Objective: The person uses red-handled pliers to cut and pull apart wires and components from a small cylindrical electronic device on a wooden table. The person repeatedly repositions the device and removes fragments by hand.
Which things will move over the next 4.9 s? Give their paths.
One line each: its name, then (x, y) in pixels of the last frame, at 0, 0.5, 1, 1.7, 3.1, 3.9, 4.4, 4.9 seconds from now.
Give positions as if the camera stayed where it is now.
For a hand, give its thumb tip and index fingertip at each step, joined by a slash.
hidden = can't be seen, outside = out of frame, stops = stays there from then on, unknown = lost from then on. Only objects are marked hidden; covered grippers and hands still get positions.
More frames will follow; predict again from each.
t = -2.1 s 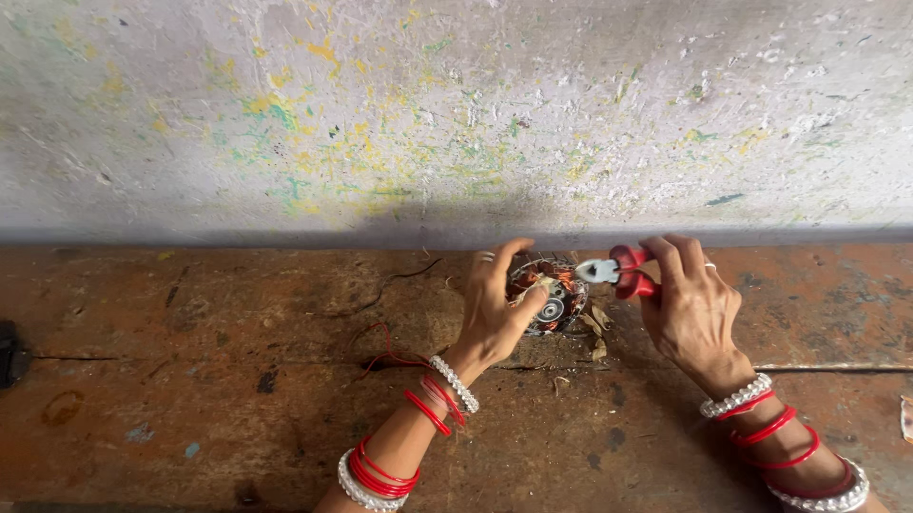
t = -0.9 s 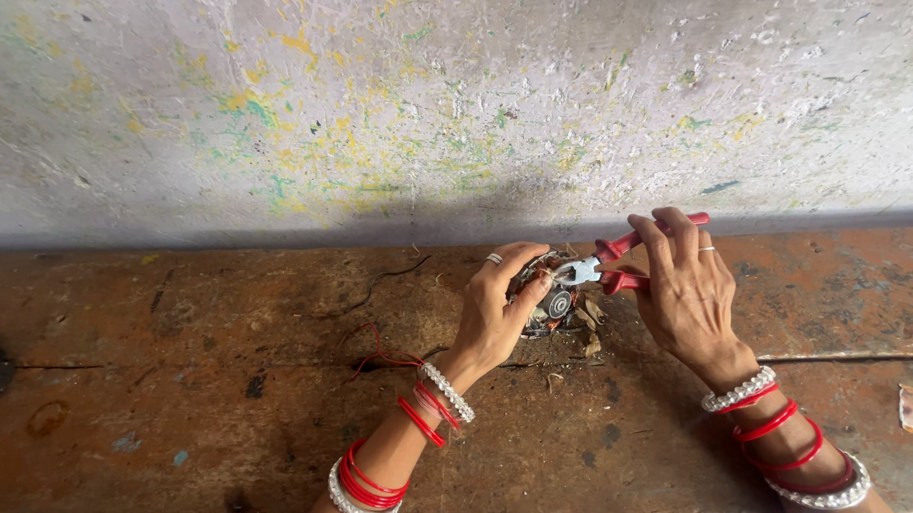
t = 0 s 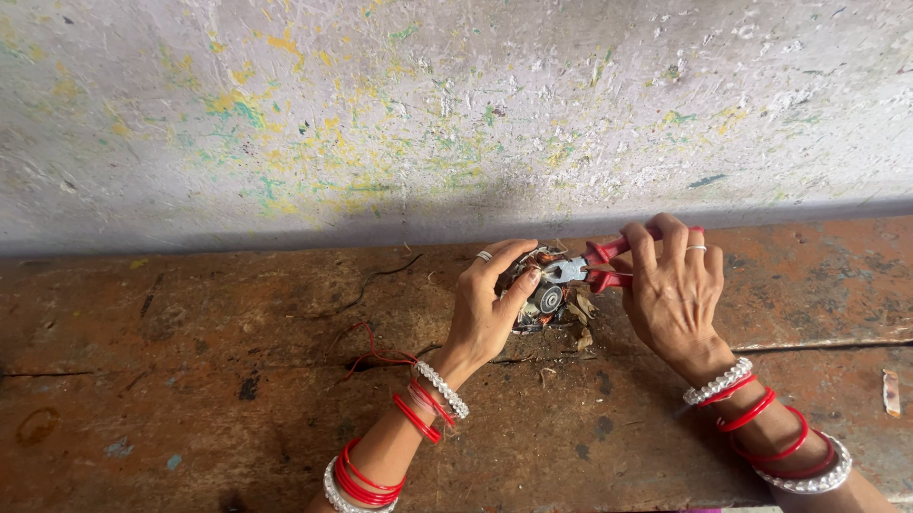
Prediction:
red-handled pliers: (602, 266) (588, 289) (593, 303) (581, 301) (579, 265) (623, 254) (616, 262) (600, 274)
small cylindrical motor with wires: (539, 291) (535, 293) (534, 302) (533, 305) (531, 300) (533, 294) (512, 307) (496, 306)
small loop of pale string: hidden hidden hidden (541, 262) (512, 250) (448, 263) stops
left hand: (536, 272)/(533, 243) (523, 273)/(522, 252) (524, 269)/(536, 257) (534, 283)/(525, 267) (519, 264)/(522, 263) (530, 343)/(496, 266) (498, 357)/(487, 302) (519, 299)/(504, 279)
right hand: (626, 261)/(632, 227) (609, 296)/(595, 278) (590, 318)/(587, 318) (602, 311)/(604, 282) (595, 267)/(608, 253) (622, 275)/(630, 239) (627, 272)/(619, 221) (614, 281)/(602, 231)

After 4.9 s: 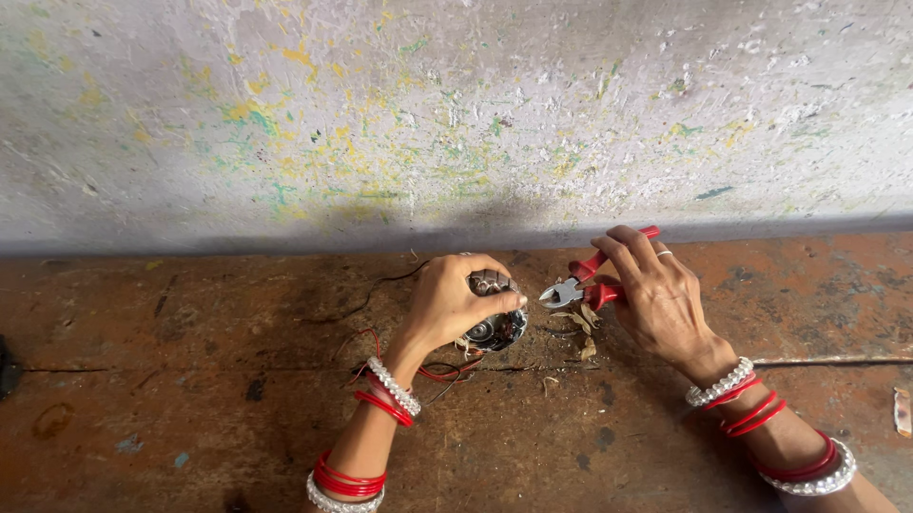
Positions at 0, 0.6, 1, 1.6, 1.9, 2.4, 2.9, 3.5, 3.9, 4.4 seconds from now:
red-handled pliers: (596, 282) (595, 278) (596, 271) (587, 276) (587, 288) (593, 285) (576, 273) (590, 306) (626, 317) (626, 317)
small cylindrical motor with wires: (494, 312) (498, 298) (502, 295) (500, 295) (500, 295) (505, 293) (536, 306) (510, 296) stops
left hand: (516, 306)/(503, 285) (499, 269)/(492, 266) (518, 288)/(496, 261) (520, 287)/(496, 263) (519, 287)/(496, 263) (527, 293)/(504, 263) (561, 330)/(543, 303) (511, 268)/(511, 257) (508, 264)/(507, 253) (511, 265)/(504, 251)
right hand: (612, 289)/(599, 239) (610, 287)/(605, 230) (606, 283)/(619, 214) (601, 288)/(603, 224) (589, 299)/(605, 247) (615, 295)/(594, 276) (569, 288)/(560, 265) (579, 338)/(604, 305) (528, 287)/(524, 254) (526, 274)/(514, 257)

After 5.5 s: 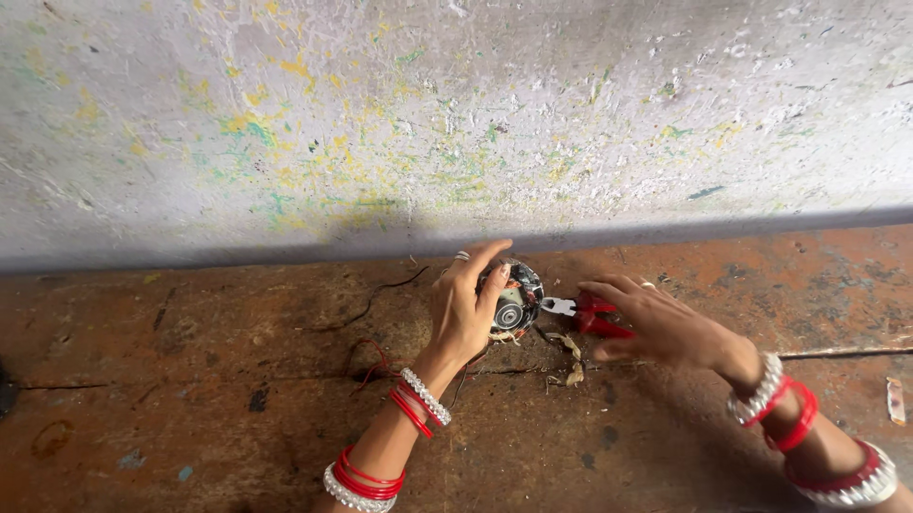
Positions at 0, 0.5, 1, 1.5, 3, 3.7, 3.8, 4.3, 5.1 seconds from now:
red-handled pliers: (593, 315) (613, 300) (592, 275) (581, 271) (610, 304) (611, 307) (612, 310) (611, 313) (622, 341)
small cylindrical motor with wires: (509, 298) (511, 296) (509, 296) (511, 296) (531, 307) (532, 311) (532, 312) (534, 316) (513, 308)
left hand: (503, 268)/(503, 248) (520, 289)/(515, 266) (524, 295)/(517, 268) (527, 300)/(521, 269) (551, 331)/(550, 299) (552, 334)/(555, 305) (553, 335)/(556, 308) (554, 342)/(556, 316) (527, 304)/(525, 286)
right hand: (584, 357)/(568, 279) (628, 304)/(613, 285) (595, 292)/(589, 243) (595, 287)/(588, 256) (620, 307)/(630, 306) (633, 305)/(637, 298) (654, 308)/(636, 303) (642, 313)/(619, 299) (662, 348)/(644, 318)

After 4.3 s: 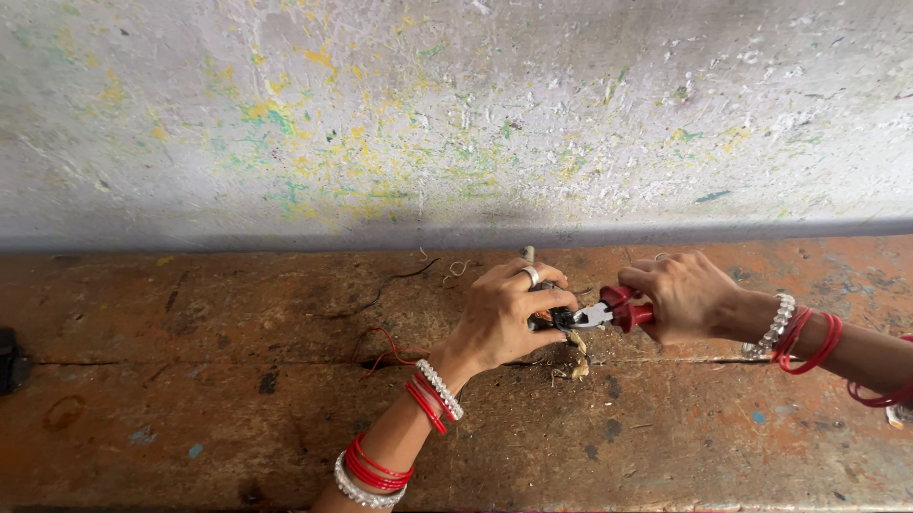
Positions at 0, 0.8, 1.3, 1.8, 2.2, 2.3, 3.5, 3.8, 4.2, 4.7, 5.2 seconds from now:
red-handled pliers: (625, 308) (634, 337) (661, 314) (661, 314) (661, 314) (661, 314) (661, 314) (661, 314) (641, 325) (643, 277) (622, 288)
small cylindrical motor with wires: (548, 309) (526, 301) (523, 293) (526, 295) (529, 294) (529, 292) (544, 294) (532, 293) (527, 289) (528, 291) (541, 303)
left hand: (566, 336)/(570, 310) (540, 298)/(539, 280) (518, 253)/(519, 253) (527, 257)/(525, 254) (526, 254)/(525, 253) (522, 255)/(523, 249) (540, 277)/(547, 261) (524, 273)/(530, 252) (530, 281)/(521, 252) (542, 287)/(533, 261) (560, 309)/(565, 281)
right hand: (653, 312)/(631, 297) (672, 347)/(654, 318) (547, 308)/(540, 267) (537, 295)/(543, 274) (550, 297)/(548, 288) (550, 293)/(548, 280) (570, 278)/(567, 271) (634, 346)/(608, 287) (678, 345)/(631, 295) (655, 286)/(653, 261) (642, 295)/(629, 251)

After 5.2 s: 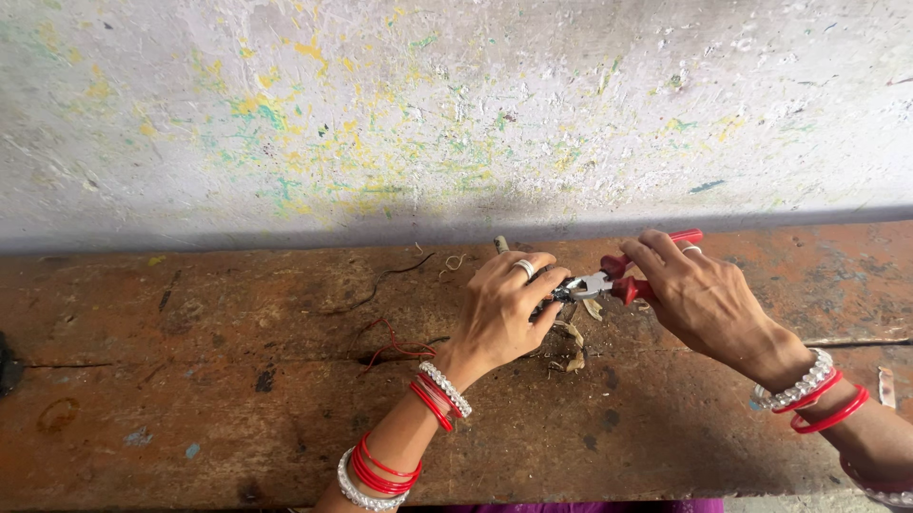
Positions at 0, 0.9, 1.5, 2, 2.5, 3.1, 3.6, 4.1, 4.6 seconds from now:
red-handled pliers: (625, 279) (639, 301) (641, 346) (654, 339) stops
small cylindrical motor with wires: (539, 295) (551, 305) (523, 285) (519, 283) (519, 282) (517, 282) (521, 281) (519, 277) (519, 272)
left hand: (559, 301)/(563, 271) (573, 325)/(575, 289) (538, 279)/(523, 254) (516, 248)/(518, 246) (519, 254)/(518, 246) (515, 249)/(514, 247) (514, 260)/(516, 240) (516, 257)/(512, 237) (510, 258)/(506, 234)
right hand: (641, 284)/(627, 241) (669, 304)/(651, 289) (642, 336)/(644, 314) (628, 346)/(595, 291) (542, 286)/(541, 268) (543, 268)/(541, 257) (525, 279)/(530, 239) (534, 261)/(529, 239) (531, 254)/(523, 237)

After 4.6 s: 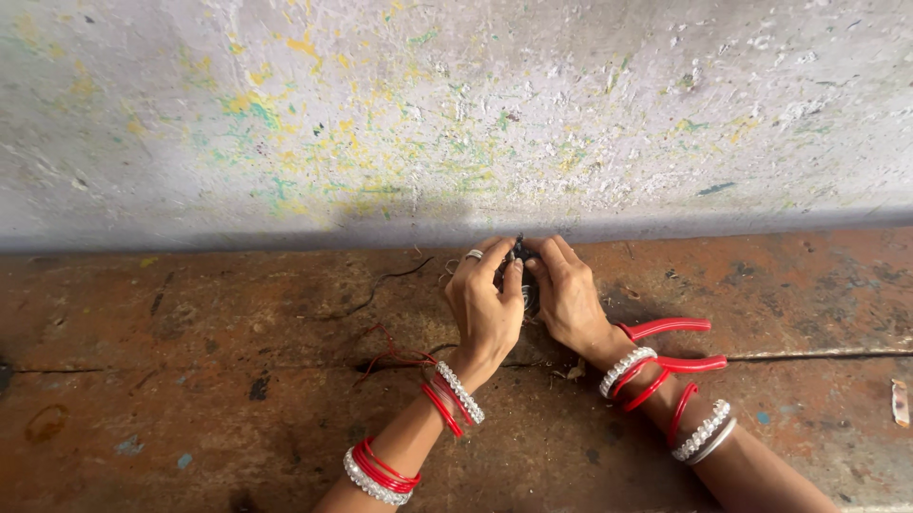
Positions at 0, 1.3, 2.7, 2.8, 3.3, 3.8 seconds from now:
red-handled pliers: (653, 346) (635, 323) (581, 330) (579, 330) (587, 337) (599, 357)
left hand: (511, 263)/(507, 238) (520, 267)/(510, 246) (526, 270)/(517, 247) (526, 270)/(517, 247) (531, 280)/(522, 252) (542, 295)/(538, 262)
right hand: (533, 259)/(525, 240) (638, 339)/(646, 337) (581, 328)/(578, 343) (580, 331)/(579, 344) (580, 348)/(566, 351) (623, 401)/(583, 380)

